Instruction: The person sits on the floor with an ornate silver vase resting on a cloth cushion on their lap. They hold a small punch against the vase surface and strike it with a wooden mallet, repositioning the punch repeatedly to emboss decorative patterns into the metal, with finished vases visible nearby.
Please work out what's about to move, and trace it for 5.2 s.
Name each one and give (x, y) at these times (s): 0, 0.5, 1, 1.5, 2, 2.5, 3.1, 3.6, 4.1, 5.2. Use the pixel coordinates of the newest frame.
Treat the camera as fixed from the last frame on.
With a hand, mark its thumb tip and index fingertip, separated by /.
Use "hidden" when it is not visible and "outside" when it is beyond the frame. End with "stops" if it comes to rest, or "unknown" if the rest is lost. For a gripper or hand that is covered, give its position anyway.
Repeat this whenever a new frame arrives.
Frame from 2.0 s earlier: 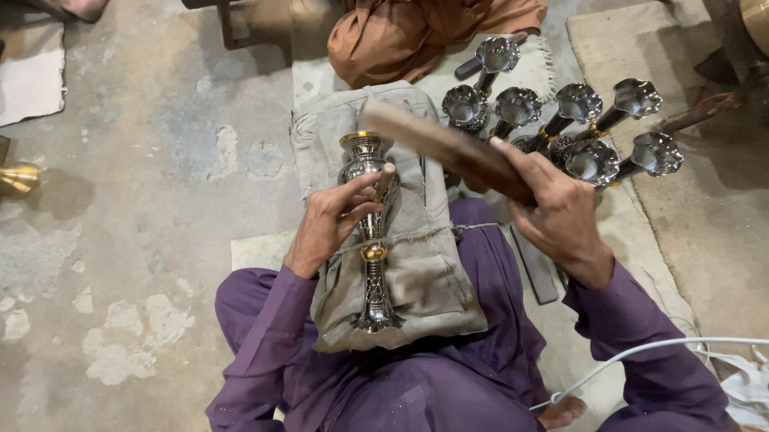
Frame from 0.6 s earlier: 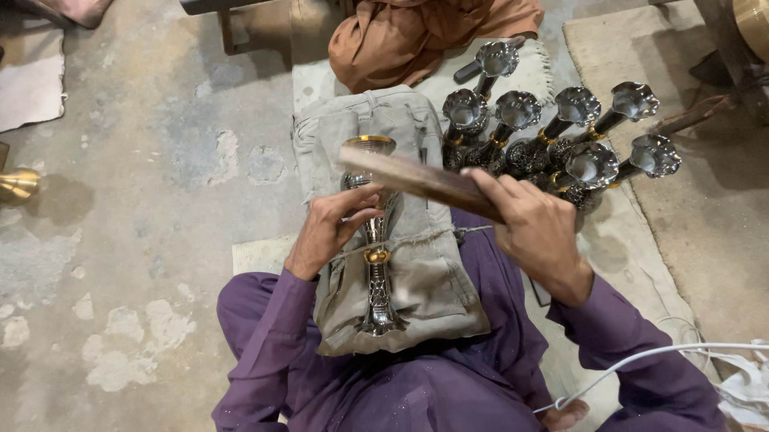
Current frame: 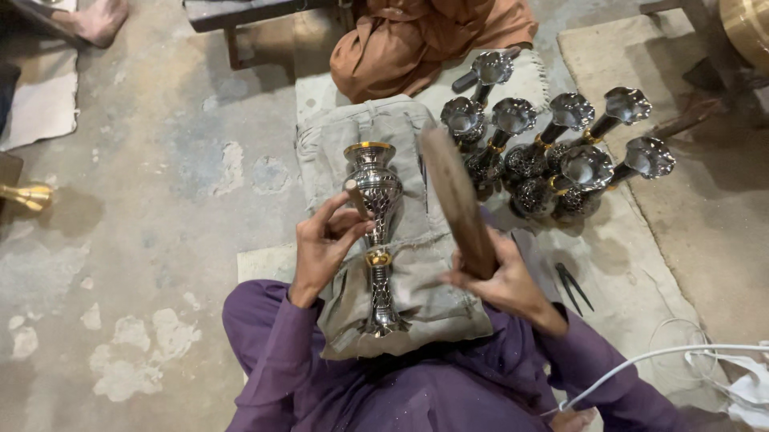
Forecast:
flat wooden mallet: (459, 204) (357, 346) (398, 307) (499, 202) (476, 175) (460, 179) (471, 173) (461, 177) (460, 185) (468, 178)
small punch tool: (358, 202) (355, 255) (352, 246) (392, 203) (402, 207) (401, 204) stops
left hand: (366, 227)/(353, 193) (380, 274)/(354, 246) (365, 263)/(343, 230) (388, 229)/(389, 191) (392, 230)/(403, 190) (390, 230)/(398, 190) stops
right hand: (446, 280)/(453, 251) (414, 337)/(398, 314) (436, 325)/(425, 299) (462, 276)/(474, 265) (493, 227)/(503, 182) (499, 213)/(492, 170) (499, 213)/(499, 167) (498, 213)/(492, 168) (500, 212)/(488, 171) (504, 213)/(497, 171)

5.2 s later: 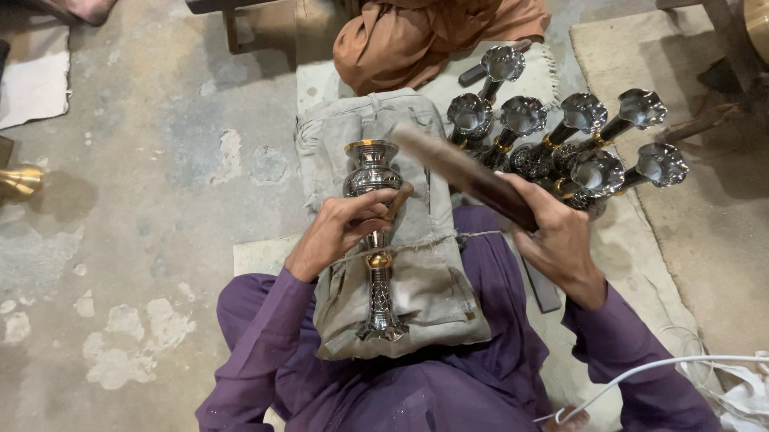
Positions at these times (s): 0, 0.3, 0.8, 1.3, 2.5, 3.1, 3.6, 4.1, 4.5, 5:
flat wooden mallet: (472, 178) (484, 166) (469, 178) (480, 153) (475, 189) (486, 186) (479, 161) (478, 150) (481, 146) (486, 159)
right hand: (507, 215)/(502, 172) (500, 207)/(506, 166) (507, 216)/(501, 169) (501, 206)/(498, 156) (513, 206)/(497, 160) (511, 207)/(498, 164) (516, 200)/(499, 149) (500, 202)/(498, 148) (522, 187)/(499, 141) (525, 180)/(500, 140)

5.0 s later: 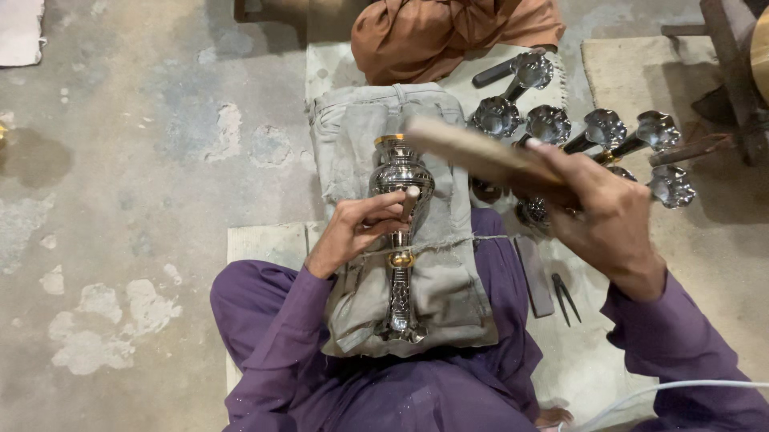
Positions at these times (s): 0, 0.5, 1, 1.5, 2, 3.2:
flat wooden mallet: (511, 164) (507, 186) (498, 204) (523, 242) (470, 169) (479, 156)
right hand: (546, 189)/(529, 147) (531, 199)/(524, 156) (535, 220)/(526, 188) (446, 297)/(454, 290) (510, 237)/(509, 174) (511, 224)/(515, 177)

